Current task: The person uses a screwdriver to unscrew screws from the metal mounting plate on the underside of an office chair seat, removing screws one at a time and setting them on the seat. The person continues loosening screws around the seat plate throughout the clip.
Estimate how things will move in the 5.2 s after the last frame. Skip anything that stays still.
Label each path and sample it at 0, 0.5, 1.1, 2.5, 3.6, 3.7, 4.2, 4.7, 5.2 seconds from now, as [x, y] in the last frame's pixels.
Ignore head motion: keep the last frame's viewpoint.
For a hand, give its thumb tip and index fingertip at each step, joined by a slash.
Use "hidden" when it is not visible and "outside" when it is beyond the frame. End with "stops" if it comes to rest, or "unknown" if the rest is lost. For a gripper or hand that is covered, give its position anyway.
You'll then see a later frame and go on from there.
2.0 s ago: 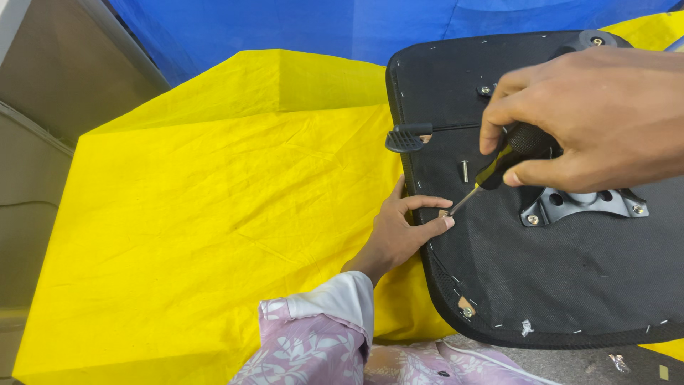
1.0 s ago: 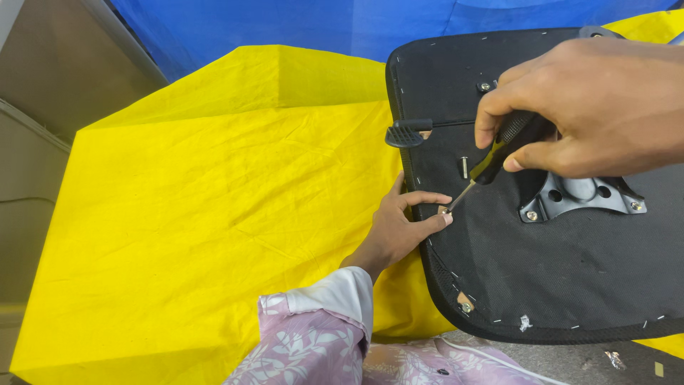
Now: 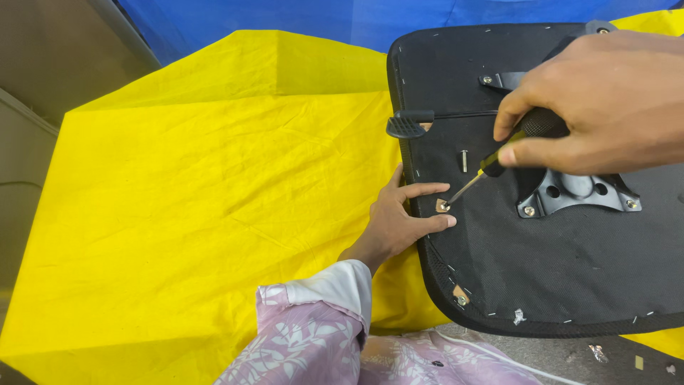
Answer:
right hand: [515, 157]/[517, 139] [516, 158]/[530, 136] [514, 168]/[508, 153] [515, 163]/[506, 148] [531, 186]/[511, 165] [523, 181]/[508, 169] [524, 183]/[501, 150] [513, 164]/[516, 157] [527, 174]/[511, 157]

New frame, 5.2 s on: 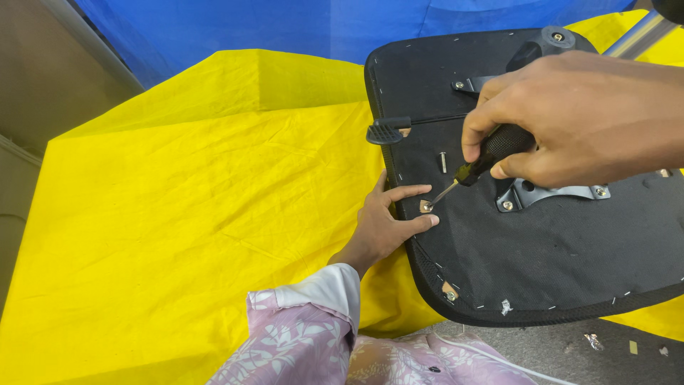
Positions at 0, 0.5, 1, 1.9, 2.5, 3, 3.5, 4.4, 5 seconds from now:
right hand: [503, 173]/[487, 158] [487, 181]/[468, 155] [491, 178]/[477, 154] [497, 175]/[488, 156] [500, 175]/[484, 146] [487, 170]/[484, 154] [494, 171]/[488, 156] [476, 178]/[471, 164] [482, 176]/[470, 163]

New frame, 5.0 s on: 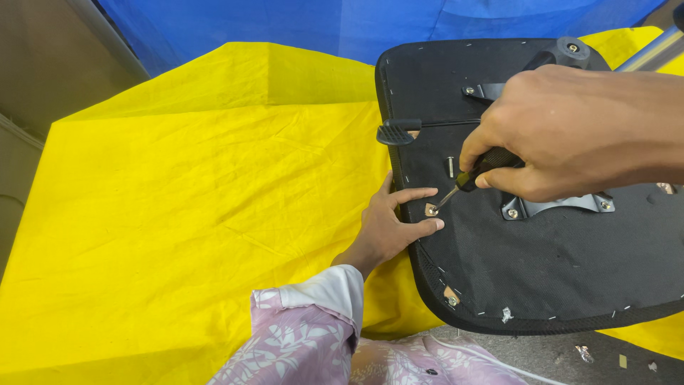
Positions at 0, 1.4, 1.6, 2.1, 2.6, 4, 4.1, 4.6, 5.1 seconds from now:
black and yellow screwdriver: [472, 176] [473, 180] [471, 181] [471, 176] [469, 177] [494, 173] [488, 187] [480, 210] [479, 209]
left hand: [440, 228]/[435, 193] [436, 220]/[435, 195] [436, 220]/[435, 195] [437, 219]/[435, 195] [436, 218]/[436, 196] [432, 220]/[431, 198] [433, 220]/[430, 198] [430, 216]/[428, 196] [431, 213]/[425, 194]
right hand: [490, 182]/[477, 168] [485, 185]/[476, 171] [493, 183]/[485, 172] [490, 175]/[483, 168] [484, 175]/[482, 164] [509, 194]/[504, 161] [506, 211]/[503, 177] [480, 239]/[491, 209] [483, 238]/[490, 208]

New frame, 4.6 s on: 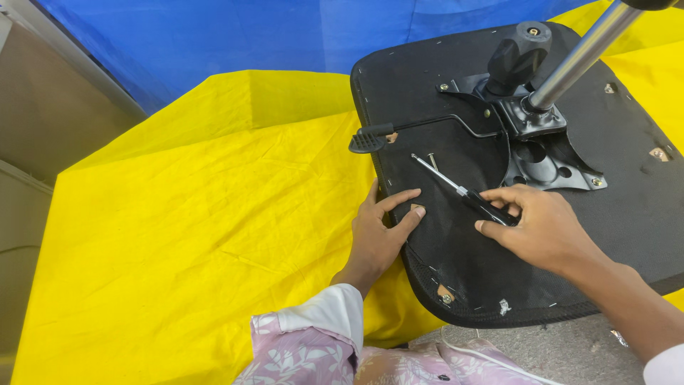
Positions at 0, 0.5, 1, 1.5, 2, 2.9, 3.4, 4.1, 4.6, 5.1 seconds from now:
black and yellow screwdriver: [473, 200] [472, 199] [470, 204] [476, 209] [478, 208] [489, 194] [501, 199] [537, 207] [583, 150] [615, 74]
silver screw: [434, 163] [434, 163] [434, 163] [434, 163] [435, 155] [368, 157] [344, 146] hidden hidden hidden
left hand: [421, 212]/[418, 193] [423, 209]/[416, 191] [421, 208]/[412, 187] [412, 176]/[399, 178] [446, 162]/[425, 150] [366, 163]/[365, 155] [350, 153]/[344, 141] [346, 143]/[354, 142] [358, 178]/[359, 173] [391, 148]/[381, 149]
right hand: [478, 229]/[486, 198] [479, 228]/[483, 197] [477, 234]/[478, 203] [487, 234]/[486, 206] [486, 232]/[486, 206] [495, 209]/[504, 192] [495, 227]/[510, 207] [508, 213]/[512, 228] [534, 151]/[556, 144] [551, 67]/[586, 54]

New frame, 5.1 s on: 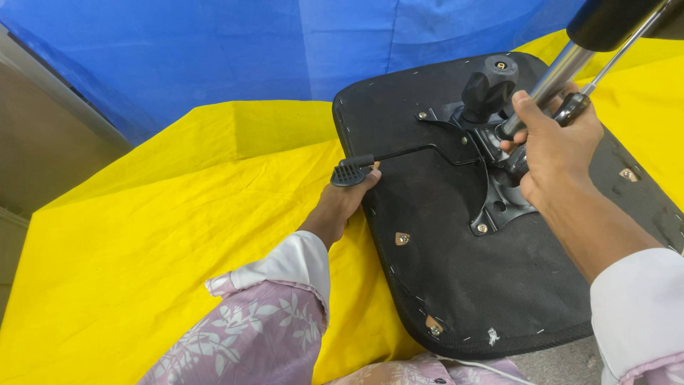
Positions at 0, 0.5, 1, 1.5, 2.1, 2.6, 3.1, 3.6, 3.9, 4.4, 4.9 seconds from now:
black and yellow screwdriver: [575, 105] [592, 81] [604, 73] [605, 50] [550, 43] [533, 49] [544, 72] [533, 78] [536, 80] [536, 147] [494, 212]
black office chair seat with metal post: [508, 187] [508, 190] [505, 186] [503, 180] [489, 177] [481, 186] [475, 193] [469, 196] [467, 194] [445, 199] [445, 199]
silver screw: hidden hidden hidden hidden hidden hidden hidden hidden [391, 301] [384, 262] [408, 252]
left hand: [376, 172]/[366, 173] [390, 185]/[371, 175] [388, 184]/[369, 176] [383, 191]/[368, 189] [393, 241]/[385, 245] [414, 300]/[405, 297] [408, 310]/[408, 304] [392, 301]/[409, 301] [389, 308]/[406, 291] [385, 274]/[384, 247] [402, 255]/[409, 237]
right hand: [517, 98]/[549, 86] [542, 57]/[550, 73] [544, 58]/[560, 67] [539, 48]/[562, 43] [491, 48]/[504, 34] [483, 68]/[486, 45] [483, 88]/[491, 68] [479, 78]/[487, 79] [486, 77]/[489, 80] [515, 158]/[532, 146] [486, 236]/[496, 207]

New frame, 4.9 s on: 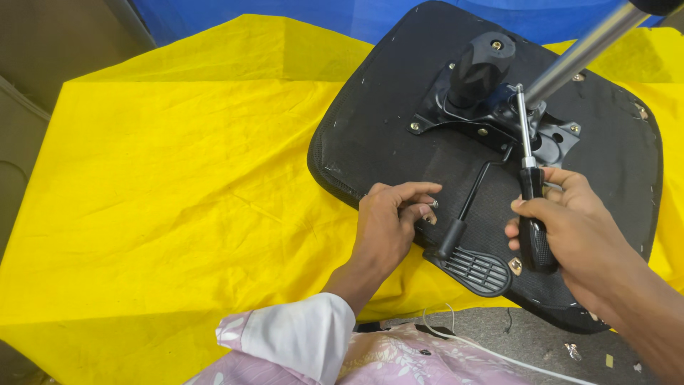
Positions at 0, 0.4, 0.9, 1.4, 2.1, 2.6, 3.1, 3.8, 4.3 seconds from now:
black and yellow screwdriver: [531, 182] [501, 176] [526, 173] [525, 179] [522, 177] [508, 182] [499, 183] [490, 182] [490, 182]
silver screw: [433, 204] [432, 205] [434, 220] [433, 219] [436, 218] [433, 223] stops
left hand: [424, 206]/[436, 189] [428, 212]/[431, 201] [432, 225]/[434, 192] [430, 227]/[434, 190] [430, 228]/[432, 198] [438, 234]/[434, 203] [440, 235]/[435, 220] stops
right hand: [517, 204]/[533, 178] [508, 201]/[511, 170] [557, 179]/[551, 155] [559, 172]/[557, 157] [550, 175]/[547, 156] [525, 176]/[519, 153] [512, 183]/[515, 157] [507, 190]/[485, 164] [535, 198]/[497, 163]

